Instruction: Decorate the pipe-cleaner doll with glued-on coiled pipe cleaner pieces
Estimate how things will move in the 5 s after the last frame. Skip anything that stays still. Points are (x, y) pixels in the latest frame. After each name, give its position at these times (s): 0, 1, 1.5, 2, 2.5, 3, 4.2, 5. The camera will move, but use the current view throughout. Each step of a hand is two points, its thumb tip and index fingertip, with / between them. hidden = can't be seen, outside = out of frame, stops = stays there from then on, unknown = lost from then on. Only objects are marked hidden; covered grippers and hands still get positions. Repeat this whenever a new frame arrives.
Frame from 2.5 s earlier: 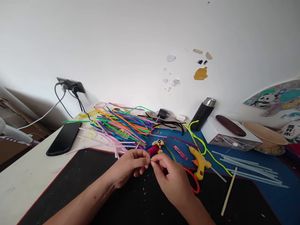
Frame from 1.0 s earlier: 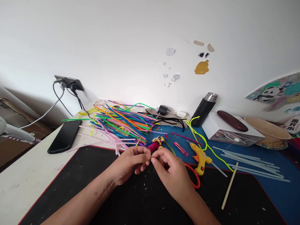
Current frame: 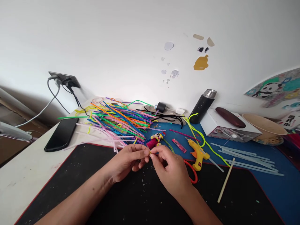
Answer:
left hand: (152, 151)/(148, 156) (152, 154)/(148, 156) (152, 154)/(147, 155) (153, 152)/(149, 157) (152, 156)/(148, 158) (151, 157)/(147, 158) (150, 158)/(147, 159) (149, 153)/(145, 154)
right hand: (153, 154)/(151, 155) (153, 154)/(149, 156) (152, 153)/(150, 156) (151, 155)/(153, 158) (150, 157)/(152, 159) (150, 157)/(152, 159) (149, 159)/(151, 161) (151, 153)/(151, 155)

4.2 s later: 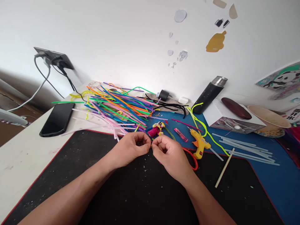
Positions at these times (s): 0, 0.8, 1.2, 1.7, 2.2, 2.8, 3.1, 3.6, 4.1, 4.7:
small yellow pipe cleaner piece: (151, 145) (151, 141) (150, 142) (150, 143) (149, 145) (150, 143) (150, 146) (144, 154) stops
left hand: (153, 147)/(149, 147) (153, 141)/(147, 143) (154, 145)/(148, 145) (154, 144)/(148, 146) (153, 146)/(147, 147) (151, 145)/(147, 145) (151, 147)/(148, 148) (150, 132)/(145, 139) stops
right hand: (151, 147)/(153, 149) (154, 142)/(154, 144) (154, 145)/(152, 144) (154, 145)/(152, 145) (153, 146)/(152, 148) (153, 145)/(152, 147) (152, 146)/(152, 149) (149, 155)/(146, 158) (148, 154)/(146, 156) (152, 149)/(150, 151)

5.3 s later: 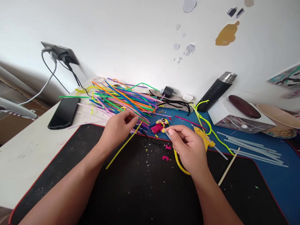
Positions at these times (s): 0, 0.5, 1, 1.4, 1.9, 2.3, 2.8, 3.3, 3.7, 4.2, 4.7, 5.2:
red and yellow scissors: (179, 159) (179, 159) (179, 159) (179, 159) (179, 159) (179, 159) (183, 151) (180, 151) (184, 152) (194, 178) (177, 173) (165, 165)
long yellow pipe cleaner: (124, 145) (140, 125) (128, 129) (134, 131) (132, 132) (132, 134) (127, 136) (128, 135) (128, 134) (127, 134) (128, 132) (126, 131)
left hand: (139, 118)/(136, 123) (138, 126)/(135, 130) (148, 127)/(149, 127) (151, 131)/(153, 132) (155, 137)/(156, 135) (151, 130)/(151, 131) (151, 129)/(151, 130) (150, 129)/(151, 130) (150, 129)/(151, 129) (149, 128)/(151, 129) (147, 125)/(150, 127) (146, 124)/(148, 127)
right hand: (169, 130)/(165, 133) (165, 133)/(161, 135) (164, 132)/(161, 134) (163, 133)/(161, 131) (162, 134)/(160, 137) (168, 127)/(166, 130) (182, 149)/(181, 143) (186, 160)/(183, 149) (191, 165)/(185, 153) (188, 181)/(186, 177) (191, 170)/(165, 161) (161, 154)/(155, 156)

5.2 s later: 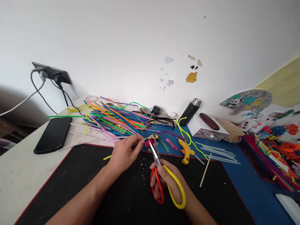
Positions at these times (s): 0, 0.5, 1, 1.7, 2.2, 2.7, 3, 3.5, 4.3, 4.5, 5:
red and yellow scissors: (161, 171) (158, 171) (158, 171) (157, 171) (157, 171) (157, 172) (157, 173) (157, 176) stops
left hand: (143, 141)/(144, 142) (144, 143)/(145, 145) (145, 146)/(146, 147) (145, 146)/(146, 147) (144, 146)/(146, 148) (144, 147)/(145, 149) (145, 148)/(145, 151) (145, 151)/(145, 153) (144, 151)/(142, 156) (144, 152)/(142, 156) (139, 143)/(139, 145)
right hand: (157, 163)/(151, 168) (147, 166)/(147, 169) (145, 167)/(148, 170) (144, 168)/(148, 172) (145, 169)/(148, 173) (146, 170)/(149, 174) (147, 170)/(148, 175) (146, 172)/(149, 178) (146, 172)/(149, 179) (146, 173)/(149, 179) (145, 175)/(147, 182)

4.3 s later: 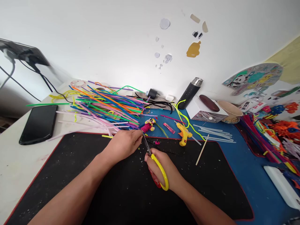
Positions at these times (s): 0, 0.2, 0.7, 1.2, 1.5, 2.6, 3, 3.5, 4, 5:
red and yellow scissors: (154, 159) (153, 159) (152, 162) (176, 150) (172, 146) (168, 151) (168, 161) stops
long yellow pipe cleaner: (123, 136) (123, 136) (112, 135) (108, 129) stops
small yellow pipe cleaner piece: hidden hidden hidden hidden hidden hidden hidden (142, 120) (143, 124) (145, 132)
magenta and yellow pipe-cleaner doll: (148, 126) (148, 126) (148, 126) (148, 126) (154, 126) (154, 122) stops
left hand: (140, 136)/(138, 141) (140, 137)/(138, 141) (135, 128)/(135, 131) (143, 131)/(142, 127) (147, 131)/(146, 129) (144, 130)/(144, 130) (141, 126)/(140, 128) (142, 120)/(140, 124) (144, 123)/(142, 127) (145, 131)/(142, 135)
right hand: (143, 156)/(146, 162) (142, 157)/(146, 162) (141, 159)/(144, 164) (165, 148)/(166, 147) (166, 146)/(167, 141) (168, 154)/(167, 147) (156, 149)/(154, 150) (146, 134)/(145, 138) (146, 123)/(145, 127) (148, 133)/(145, 134)

